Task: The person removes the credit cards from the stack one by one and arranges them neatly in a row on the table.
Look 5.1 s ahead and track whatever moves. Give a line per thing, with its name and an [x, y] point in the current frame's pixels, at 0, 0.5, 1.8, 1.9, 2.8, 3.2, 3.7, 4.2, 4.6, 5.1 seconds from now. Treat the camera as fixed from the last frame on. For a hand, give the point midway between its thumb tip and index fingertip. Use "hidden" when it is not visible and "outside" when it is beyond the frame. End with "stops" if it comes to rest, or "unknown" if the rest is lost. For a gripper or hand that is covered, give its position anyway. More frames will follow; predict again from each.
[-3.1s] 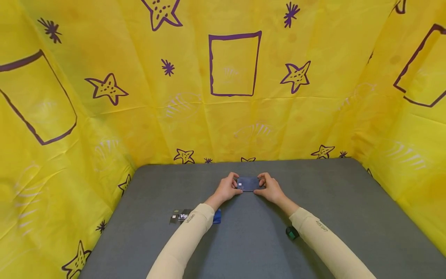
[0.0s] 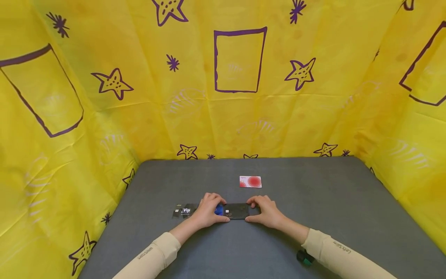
left hand: [225, 213] [225, 213] [225, 213] [225, 213] [230, 214] [237, 219] [245, 220] [250, 207] [246, 195] [241, 187]
right hand: [244, 213] [244, 214] [244, 214] [244, 214] [247, 216] [252, 218] [261, 218] [266, 208] [264, 198] [261, 189]

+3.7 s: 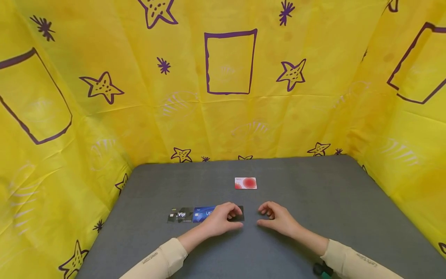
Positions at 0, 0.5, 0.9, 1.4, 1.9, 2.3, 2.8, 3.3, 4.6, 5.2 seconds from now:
left hand: [240, 222] [245, 208] [241, 197] [236, 189] [235, 185] [235, 184] [236, 185] [236, 185] [236, 185] [237, 190]
right hand: [256, 219] [261, 209] [259, 199] [256, 190] [254, 186] [252, 185] [251, 185] [252, 185] [253, 185] [255, 191]

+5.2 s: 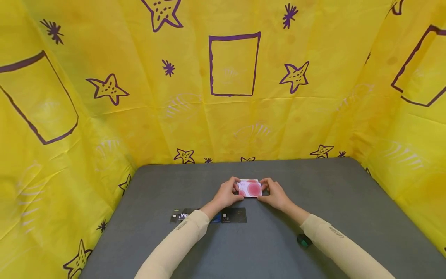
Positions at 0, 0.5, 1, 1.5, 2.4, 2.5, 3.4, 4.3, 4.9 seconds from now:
red and white card: [250, 189] [252, 196] [254, 203] [257, 209] [260, 214] stops
left hand: [240, 191] [241, 198] [242, 206] [245, 212] [248, 218] stops
right hand: [257, 192] [260, 199] [261, 206] [264, 212] [268, 217] [268, 217] [268, 217] [268, 216] [265, 215]

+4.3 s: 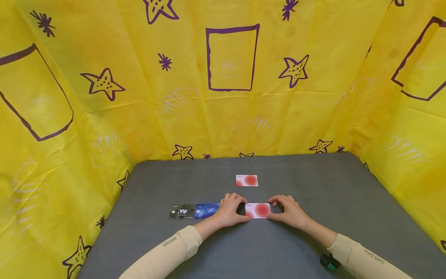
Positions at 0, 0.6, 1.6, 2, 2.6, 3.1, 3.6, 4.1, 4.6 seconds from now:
left hand: [246, 213] [246, 212] [242, 201] [237, 191] [236, 182] stops
right hand: [266, 211] [263, 211] [258, 200] [257, 193] [255, 185] stops

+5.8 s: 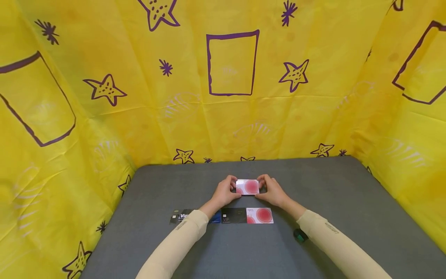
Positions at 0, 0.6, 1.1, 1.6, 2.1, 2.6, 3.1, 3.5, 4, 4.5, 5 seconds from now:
red and white card: [247, 187] [249, 195] [252, 202] [256, 210] [263, 213] [276, 213] [286, 213] stops
left hand: [237, 189] [238, 197] [239, 205] [243, 213] [251, 217] [264, 216] [273, 216] stops
right hand: [255, 189] [257, 198] [260, 205] [264, 213] [272, 216] [285, 216] [295, 216] stops

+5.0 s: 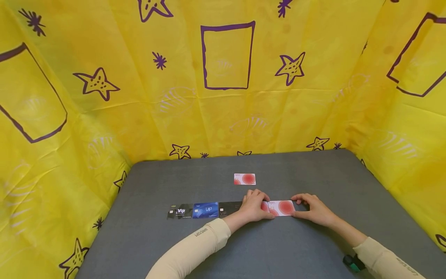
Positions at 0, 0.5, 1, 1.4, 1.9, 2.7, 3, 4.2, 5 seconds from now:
left hand: [270, 211] [265, 207] [253, 200] [240, 194] [235, 185] [234, 181] [234, 181] [234, 180] [234, 188]
right hand: [291, 208] [280, 203] [266, 200] [257, 195] [254, 184] [252, 180] [251, 181] [251, 180] [252, 188]

